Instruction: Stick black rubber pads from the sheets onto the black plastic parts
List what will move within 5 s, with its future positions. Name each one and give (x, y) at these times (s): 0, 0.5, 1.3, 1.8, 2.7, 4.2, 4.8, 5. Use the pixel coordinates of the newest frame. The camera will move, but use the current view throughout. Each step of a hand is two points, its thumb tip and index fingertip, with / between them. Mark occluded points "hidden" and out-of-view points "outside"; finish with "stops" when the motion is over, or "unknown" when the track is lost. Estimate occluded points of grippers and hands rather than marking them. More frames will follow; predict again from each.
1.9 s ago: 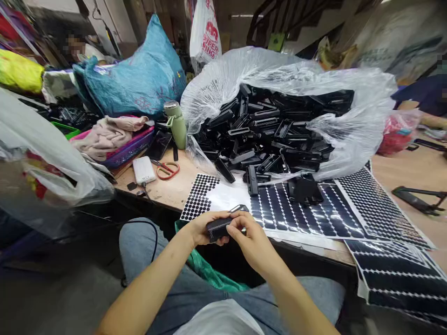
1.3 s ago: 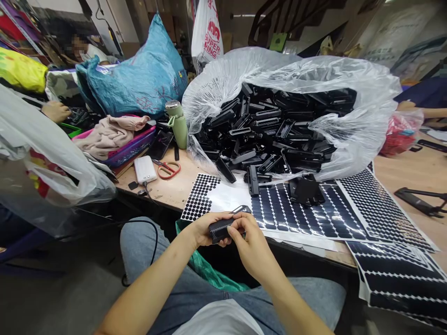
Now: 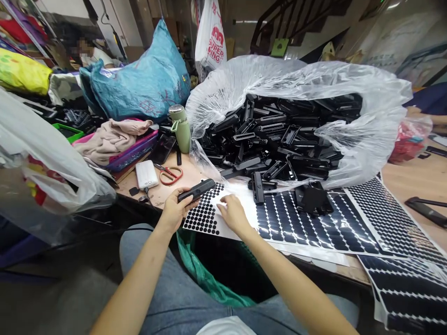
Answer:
black plastic part: (196, 191) (209, 205) (232, 217) (236, 218) (241, 227) hidden hidden hidden
black plastic part: (258, 188) (258, 188) (258, 188) (258, 188) (258, 188) (211, 205) (200, 206) (206, 209)
left hand: (196, 196)/(191, 190) (213, 213)/(210, 198) (230, 224)/(228, 209) (232, 225)/(231, 211) (246, 236)/(245, 217) (207, 201)/(203, 192) (195, 200)/(192, 202) (202, 203)/(200, 203)
right hand: (218, 204)/(218, 201) (224, 200)/(224, 205) (255, 225)/(260, 225) (258, 230)/(259, 231) (246, 225)/(246, 232) (222, 210)/(221, 200) (215, 200)/(215, 203) (218, 203)/(218, 208)

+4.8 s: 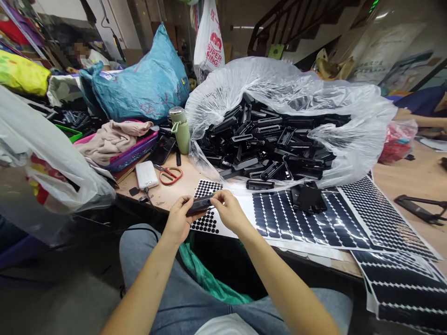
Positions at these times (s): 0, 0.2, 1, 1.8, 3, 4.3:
black plastic part: (200, 205) (207, 207) (235, 218) (238, 224) hidden hidden
left hand: (196, 198)/(193, 200) (203, 201)/(200, 201) (232, 215)/(227, 212) (246, 235)/(241, 219) (244, 235)/(243, 214) (221, 207)/(222, 192)
right hand: (215, 198)/(215, 201) (218, 201)/(218, 205) (257, 231)/(255, 232) (247, 225)/(247, 230) (258, 225)/(263, 223) (236, 199)/(235, 204)

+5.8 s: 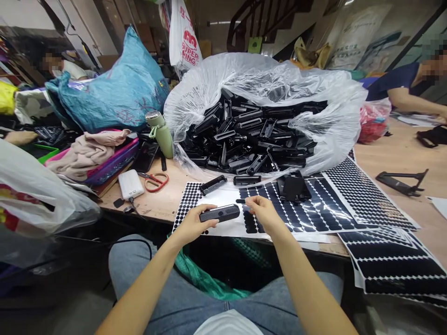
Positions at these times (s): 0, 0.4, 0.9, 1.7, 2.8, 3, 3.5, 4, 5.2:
black plastic part: (213, 184) (213, 184) (213, 184) (213, 185) (208, 212) (214, 212) (215, 215) (218, 221) (218, 223)
black rubber pad: (240, 201) (242, 210) hidden hidden hidden hidden hidden hidden hidden
left hand: (218, 220)/(218, 208) (219, 225)/(221, 210) (220, 227)/(221, 211) (212, 192)/(211, 186) (208, 202)/(210, 208) (209, 204)/(208, 211) (208, 207)/(209, 212) (212, 212)/(210, 218) (212, 214)/(210, 222)
right hand: (245, 199)/(245, 203) (240, 212)/(246, 217) (241, 212)/(244, 218) (226, 209)/(227, 207) (218, 206)/(218, 211) (234, 198)/(234, 198) (246, 200)/(246, 205) (237, 212)/(240, 217) (237, 214)/(238, 219)

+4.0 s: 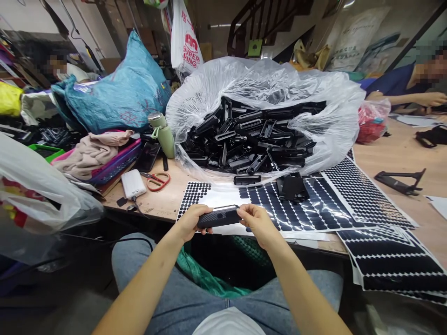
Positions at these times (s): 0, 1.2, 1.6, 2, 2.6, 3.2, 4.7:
black plastic part: (219, 218) (219, 220) (224, 236) hidden hidden hidden hidden
black plastic part: hidden hidden hidden hidden (203, 188) (205, 216) (215, 215)
left hand: (214, 209)/(211, 215) (214, 211)/(212, 219) (219, 229)/(215, 238) (263, 171)/(258, 166) (193, 186)/(193, 182) (198, 209)/(201, 207) (203, 210)/(206, 207)
right hand: (237, 209)/(241, 215) (238, 211)/(239, 216) (249, 213)/(257, 211) (254, 215)/(258, 214) (213, 228)/(207, 230) (217, 208)/(218, 213) (249, 203)/(248, 207)

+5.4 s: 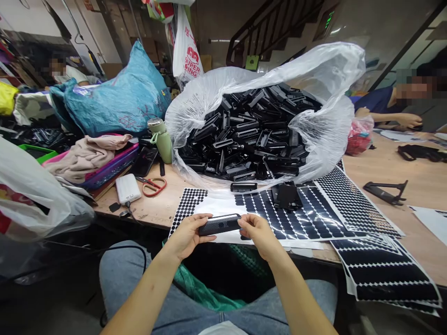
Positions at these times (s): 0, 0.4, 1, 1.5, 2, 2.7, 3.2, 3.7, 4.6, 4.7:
black plastic part: (219, 225) (220, 226) (224, 242) hidden hidden hidden hidden hidden hidden hidden
black plastic part: (244, 186) (244, 186) (244, 186) (231, 187) (177, 208) (203, 226) (213, 225) (211, 223) (220, 233) (219, 233)
left hand: (209, 218)/(212, 214) (210, 219)/(213, 216) (215, 233)/(217, 230) (210, 217)/(211, 201) (175, 205)/(174, 210) (205, 217)/(208, 221) (210, 220)/(214, 221) (209, 214)/(212, 216) (225, 223)/(228, 227) (225, 223)/(228, 227)
right hand: (238, 219)/(243, 224) (240, 221)/(242, 226) (249, 206)/(253, 203) (244, 184)/(243, 185) (198, 223)/(197, 224) (213, 219)/(213, 224) (241, 202)/(245, 199) (242, 201)/(241, 205) (228, 229)/(229, 235) (228, 230)/(230, 236)

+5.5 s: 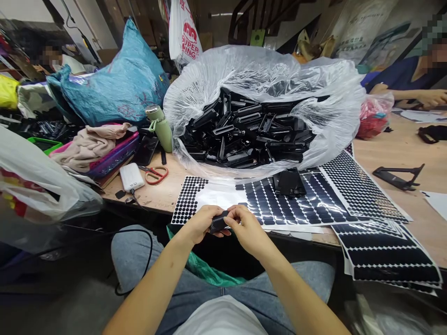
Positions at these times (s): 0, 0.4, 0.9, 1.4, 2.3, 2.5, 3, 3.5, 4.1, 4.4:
black plastic part: hidden hidden hidden (225, 150) (213, 191) (217, 193) (224, 198) (218, 201) stops
left hand: (226, 212)/(228, 216) (224, 212)/(227, 217) (229, 166)/(229, 165) (221, 157)/(217, 149) (217, 198)/(219, 186) (220, 200)/(222, 188) (223, 205)/(224, 192) (216, 208)/(218, 196) (223, 207)/(227, 193) (227, 208)/(232, 194)
right hand: (228, 218)/(229, 223) (226, 218)/(228, 221) (236, 201)/(240, 202) (213, 200)/(211, 200) (226, 190)/(225, 195) (228, 193)/(228, 198) (230, 195)/(232, 192) (242, 188)/(243, 187) (229, 196)/(230, 201) (231, 199)/(231, 204)

